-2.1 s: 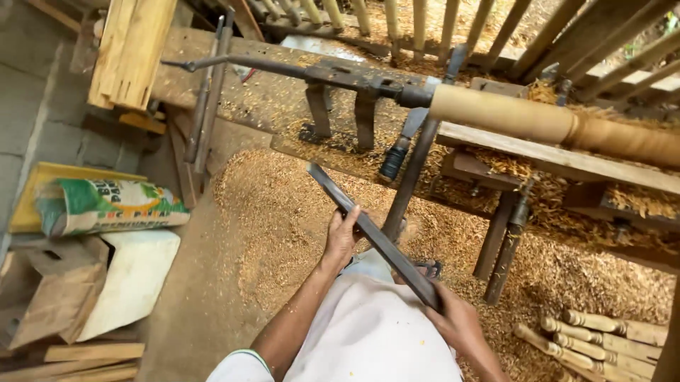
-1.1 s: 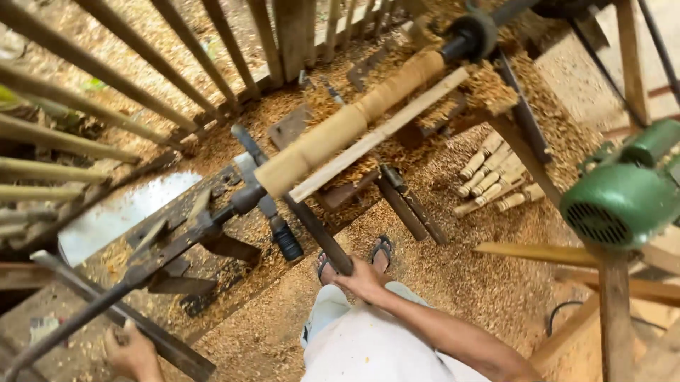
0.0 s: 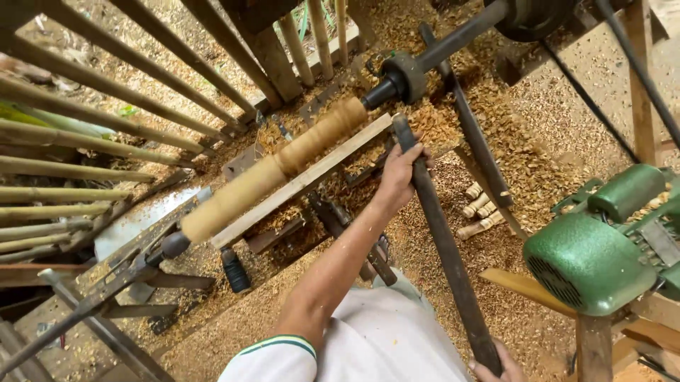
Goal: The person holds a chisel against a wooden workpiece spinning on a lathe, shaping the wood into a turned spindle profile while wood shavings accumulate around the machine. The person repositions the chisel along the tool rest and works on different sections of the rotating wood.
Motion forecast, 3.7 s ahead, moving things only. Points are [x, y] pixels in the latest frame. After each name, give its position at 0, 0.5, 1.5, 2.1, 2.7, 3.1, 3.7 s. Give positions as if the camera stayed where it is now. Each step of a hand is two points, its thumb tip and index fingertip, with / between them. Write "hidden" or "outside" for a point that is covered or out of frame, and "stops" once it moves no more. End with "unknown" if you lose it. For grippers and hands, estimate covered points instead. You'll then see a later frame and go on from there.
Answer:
long dark-handled turning gouge: [444, 244] [432, 243] [425, 255] [440, 252] [438, 256] [437, 257] [432, 261]
left hand: [410, 141]/[420, 137] [388, 125]/[405, 129] [382, 137]/[396, 136] [392, 130]/[408, 130] [387, 136]/[402, 135] [384, 138]/[399, 137] [378, 139]/[394, 140]
right hand: [471, 360]/[481, 334] [466, 375]/[479, 347] outside/[474, 359] outside/[501, 360] outside/[499, 362] outside/[496, 364] outside/[491, 366]

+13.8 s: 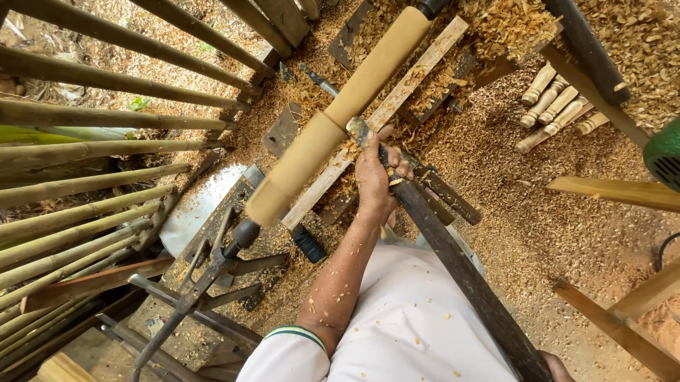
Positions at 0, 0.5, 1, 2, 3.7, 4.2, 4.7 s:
long dark-handled turning gouge: [450, 255] [448, 260] [451, 253] [481, 231] [466, 246] [463, 249] [457, 249]
left hand: [369, 134]/[392, 128] [365, 141]/[388, 134] [375, 131]/[397, 126] [400, 102]/[420, 97] [380, 120]/[402, 114] [376, 125]/[397, 118] [368, 132]/[391, 125]

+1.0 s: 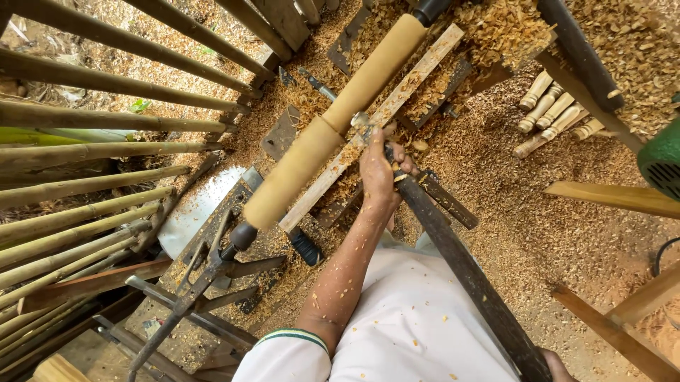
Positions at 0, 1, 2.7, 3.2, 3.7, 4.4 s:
long dark-handled turning gouge: [453, 253] [483, 230] [467, 245] [465, 248] [458, 248] [498, 201]
left hand: [376, 130]/[397, 125] [400, 102]/[420, 96] [380, 119]/[403, 113] [376, 124]/[398, 117] [368, 131]/[392, 124] [418, 71]/[438, 70]
right hand: [528, 375]/[538, 348] [551, 356]/[562, 329] [558, 364]/[561, 335] [587, 369]/[589, 336] [541, 365]/[547, 333] [567, 334]/[574, 311]

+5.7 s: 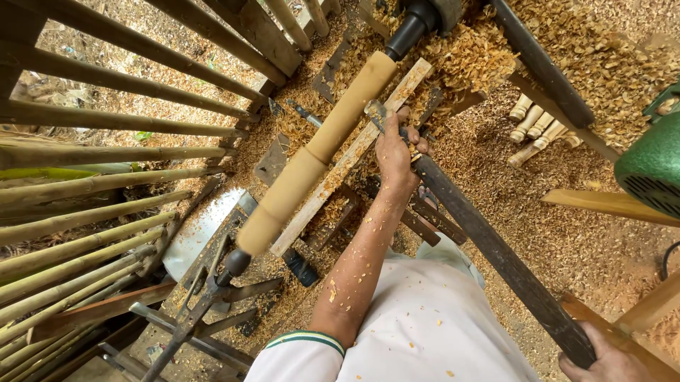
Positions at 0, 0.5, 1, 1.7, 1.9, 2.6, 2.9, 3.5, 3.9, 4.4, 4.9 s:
long dark-handled turning gouge: [479, 232] [473, 239] [467, 244] [453, 254] [468, 233] [492, 207] [491, 209] [488, 215] [487, 219] [483, 223] [479, 226]
left hand: [388, 114]/[408, 111] [382, 121]/[403, 117] [376, 128]/[398, 123] [361, 143]/[382, 136] [384, 120]/[404, 115] [408, 83]/[428, 81] [407, 85]/[427, 83] [401, 93]/[422, 91] [401, 97]/[423, 94] [398, 102]/[419, 98] [394, 106]/[417, 103]
right hand: [563, 358]/[572, 329] [556, 362]/[562, 332] [545, 363]/[553, 335] [541, 359]/[542, 333] [544, 353]/[547, 328] [567, 338]/[574, 318] [573, 341]/[576, 324] [570, 346]/[571, 321] [566, 351]/[574, 318] [564, 349]/[570, 319] [560, 353]/[566, 324]

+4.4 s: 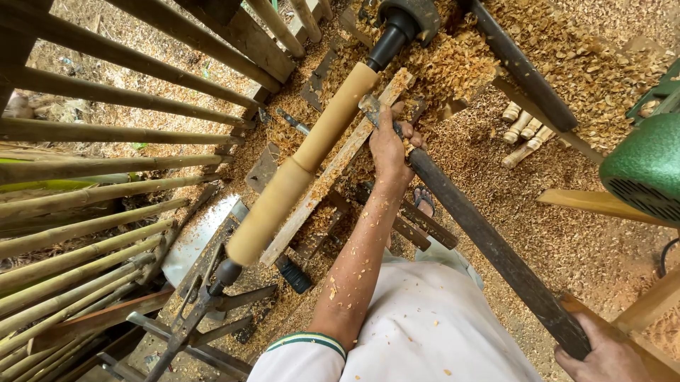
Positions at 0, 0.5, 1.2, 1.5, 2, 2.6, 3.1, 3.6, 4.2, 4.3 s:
long dark-handled turning gouge: [474, 225] [469, 229] [483, 211] [482, 211] [483, 218] [476, 221] [470, 227] [462, 236] stops
left hand: [382, 109]/[403, 104] [378, 113]/[401, 110] [394, 94]/[412, 89] [391, 88]/[412, 87] [392, 94]/[414, 91] [386, 100]/[407, 97] [376, 110]/[398, 106] [367, 124]/[389, 119] [377, 117]/[401, 113] [374, 122]/[399, 119]
right hand: [561, 347]/[566, 317] [557, 352]/[562, 323] [563, 342]/[572, 309] [563, 340]/[568, 319] [569, 348]/[573, 324] [563, 348]/[570, 314] [553, 349]/[559, 321] [546, 352]/[553, 325] [539, 359]/[551, 330] [540, 362]/[550, 333]

